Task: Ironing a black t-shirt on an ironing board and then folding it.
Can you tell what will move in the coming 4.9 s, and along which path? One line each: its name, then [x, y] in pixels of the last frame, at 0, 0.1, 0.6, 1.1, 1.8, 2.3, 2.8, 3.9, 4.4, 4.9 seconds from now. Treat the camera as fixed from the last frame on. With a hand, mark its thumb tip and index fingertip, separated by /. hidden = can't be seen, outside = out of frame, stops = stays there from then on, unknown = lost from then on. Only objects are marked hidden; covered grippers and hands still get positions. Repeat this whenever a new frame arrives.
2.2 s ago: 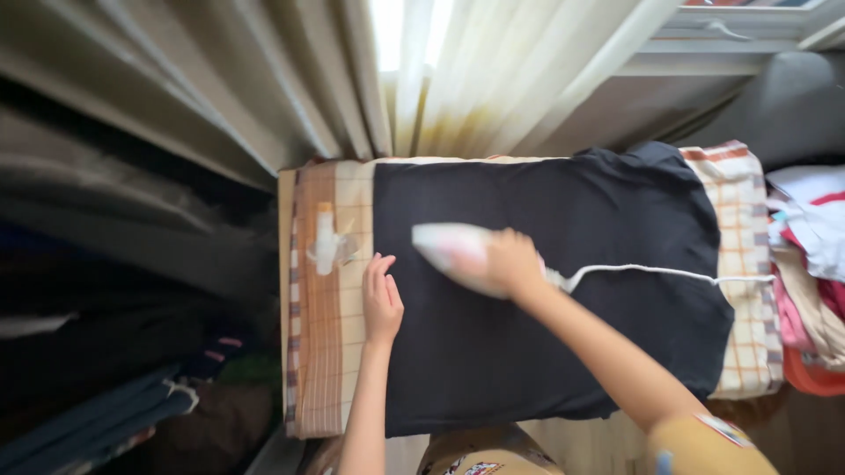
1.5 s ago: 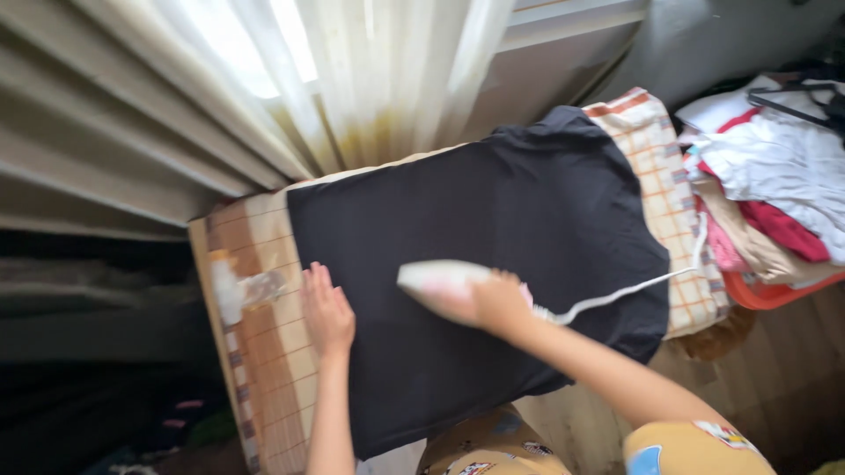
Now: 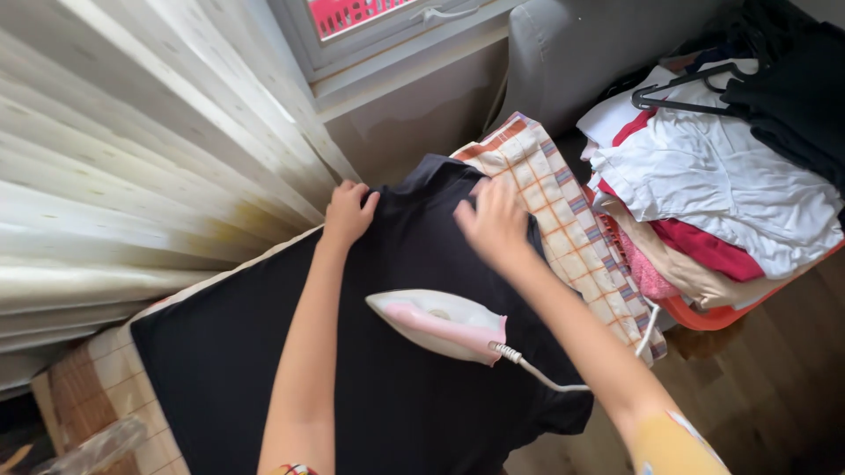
pink and white iron: [442, 326] [442, 326] [442, 326] [432, 291] [451, 242] [417, 286] [362, 235] [530, 316] [534, 302] [479, 380]
black t-shirt: [376, 350] [373, 343] [376, 336] [358, 332] [354, 324] [345, 330] [333, 348] [404, 353] [428, 352] [443, 389]
left hand: [377, 198]/[365, 195] [374, 190]/[365, 190] [370, 169]/[362, 159] [360, 185]/[357, 195] [344, 213]/[332, 222] [348, 214]/[340, 214] [291, 257]/[285, 258] [417, 226]/[422, 224] [506, 220]/[504, 217] [546, 310]/[548, 292]
right hand: [450, 221]/[471, 207] [463, 185]/[484, 169] [477, 163]/[478, 164] [423, 291]/[446, 280] [446, 229]/[472, 234] [397, 284]/[424, 279] [331, 228]/[365, 231] [523, 312]/[552, 318] [529, 291]/[551, 306] [486, 430]/[492, 413]

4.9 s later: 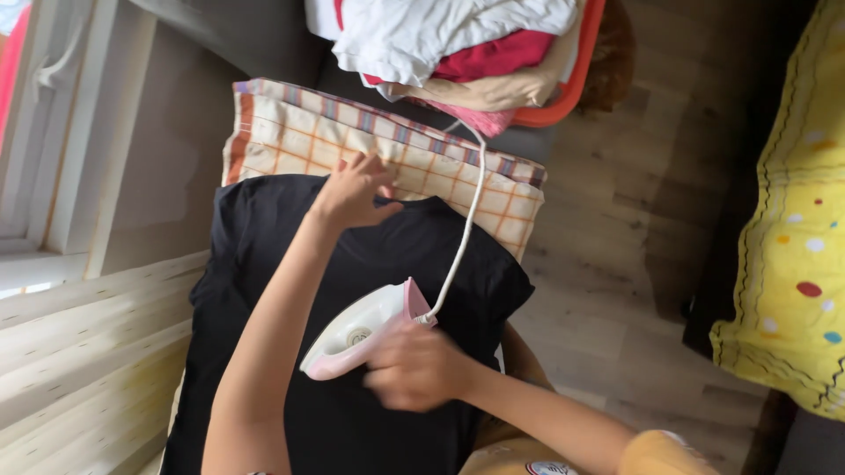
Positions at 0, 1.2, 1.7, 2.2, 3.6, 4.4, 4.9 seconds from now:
pink and white iron: [367, 332] [384, 325] [407, 266] [441, 264] [198, 318] [157, 438] outside
black t-shirt: [337, 376] [337, 376] [337, 376] [337, 376] [278, 408] [287, 400] [281, 382]
left hand: [398, 212]/[390, 194] [287, 365]/[284, 375] unknown
right hand: [387, 376]/[380, 360] [348, 355]/[366, 339] [414, 324]/[423, 278] [451, 305]/[458, 264] [193, 354]/[191, 305] outside/[147, 427] outside

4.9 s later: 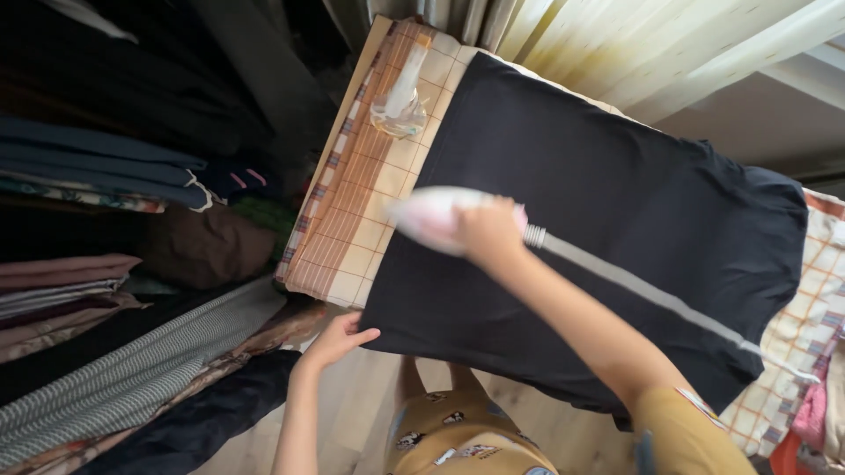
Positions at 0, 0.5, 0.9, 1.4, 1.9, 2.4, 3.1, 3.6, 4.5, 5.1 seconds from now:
pink and white iron: [456, 222] [477, 238] [507, 100] [460, 337] [648, 298] [796, 361] outside stops
black t-shirt: [581, 244] [588, 263] [588, 263] [588, 263] [588, 263] [580, 265] [596, 277] [622, 303] [609, 248] [640, 248]
left hand: [377, 333]/[379, 321] [346, 228]/[347, 226] [366, 219]/[369, 216] [359, 212]/[367, 209] [377, 220]/[384, 227] [397, 266]/[383, 267] [392, 322]/[382, 318] [386, 328]/[384, 313] [392, 228]/[382, 212] [425, 202]/[413, 176]
right hand: [424, 241]/[461, 230] [451, 254]/[493, 245] [484, 78]/[528, 91] [438, 358]/[470, 349] [647, 279]/[675, 307] [819, 350]/outside [706, 441]/[728, 447] [721, 466]/[725, 458] [740, 376]/[751, 373] [745, 331]/[756, 326]

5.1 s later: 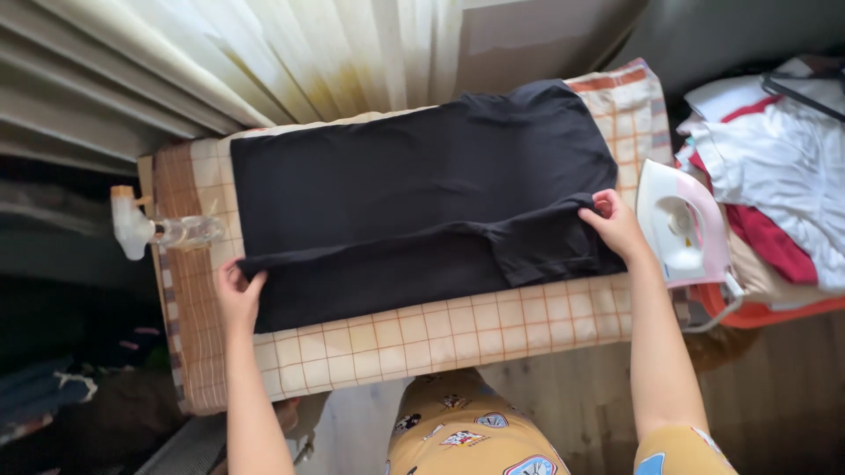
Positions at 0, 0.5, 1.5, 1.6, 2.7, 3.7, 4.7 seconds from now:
pink and white iron: [683, 227] [683, 227] [683, 227] [683, 227] [685, 223] [516, 275] [674, 243]
black t-shirt: [422, 211] [417, 210] [405, 220] [405, 220] [405, 220] [405, 220] [462, 210]
clear spray bottle with white trigger: [168, 231] [168, 231] [168, 231] [168, 231] [209, 355] [139, 213] [169, 209]
left hand: [263, 270]/[240, 256] [354, 259]/[340, 248] [175, 285]/[120, 266] [198, 264]/[130, 228] [269, 352]/[260, 333] [166, 229]/[117, 227] [508, 252]/[517, 247]
right hand: [578, 213]/[587, 202] [526, 219]/[532, 206] [519, 251]/[523, 239] [521, 254]/[526, 242] [696, 231]/[722, 230] [507, 254]/[533, 266] [674, 239]/[698, 241]

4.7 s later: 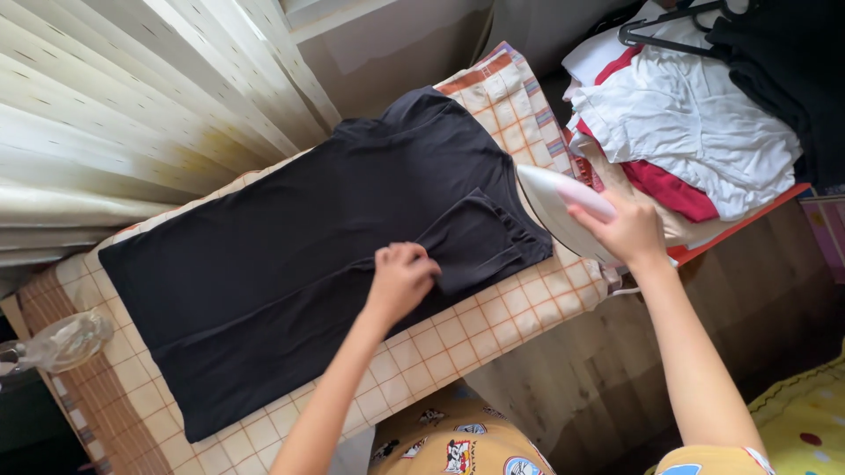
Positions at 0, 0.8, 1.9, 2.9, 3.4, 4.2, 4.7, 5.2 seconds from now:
pink and white iron: [574, 214] [525, 246] [497, 239] [451, 187] [413, 204] [518, 218] [453, 269] [556, 224]
black t-shirt: [330, 264] [342, 244] [336, 240] [330, 244] [330, 244] [333, 247] [327, 247] [340, 237]
left hand: [423, 269]/[429, 263] [403, 191]/[383, 183] [381, 201]/[362, 196] [384, 224]/[357, 201] [333, 235]/[312, 227] [416, 179]/[395, 168] [427, 178]/[441, 171] [428, 197]/[463, 162]
right hand: [571, 211]/[595, 205] [499, 263]/[529, 257] [478, 250]/[506, 249] [432, 181]/[458, 177] [395, 198]/[430, 195] [501, 221]/[525, 217] [435, 302]/[457, 285] [537, 227]/[559, 212]

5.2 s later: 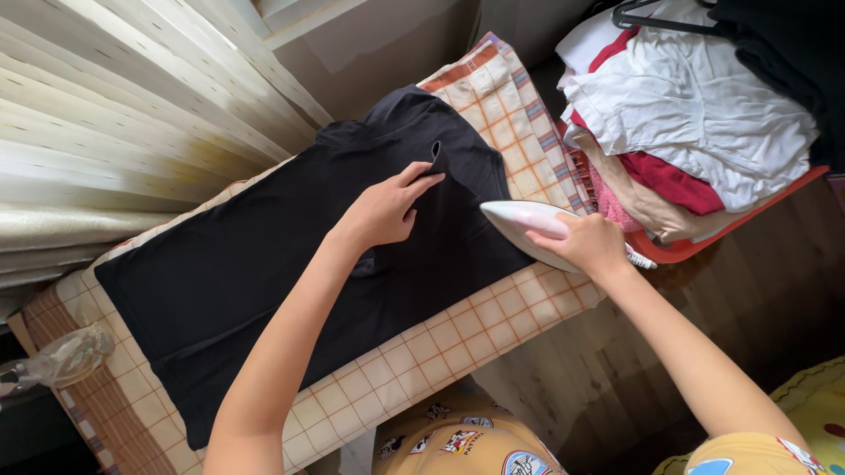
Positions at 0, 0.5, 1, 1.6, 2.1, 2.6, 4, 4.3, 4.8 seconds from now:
pink and white iron: [548, 235] [589, 214] [549, 177] [549, 177] [549, 177] [539, 172] [474, 244] [460, 309] [359, 359]
left hand: [409, 215]/[444, 178] [460, 310]/[481, 289] [413, 277]/[406, 273] [413, 284]/[390, 256] [426, 306]/[400, 260] [395, 273]/[375, 256] [370, 281]/[359, 272] [358, 292]/[344, 280] [271, 330]/[259, 325]
right hand: [528, 238]/[552, 221] [582, 207]/[607, 210] [487, 210]/[498, 200] [486, 225]/[475, 200] [497, 249]/[485, 234] [533, 163]/[555, 152] [457, 268]/[481, 248] [442, 348]/[465, 323] [332, 394]/[364, 372]

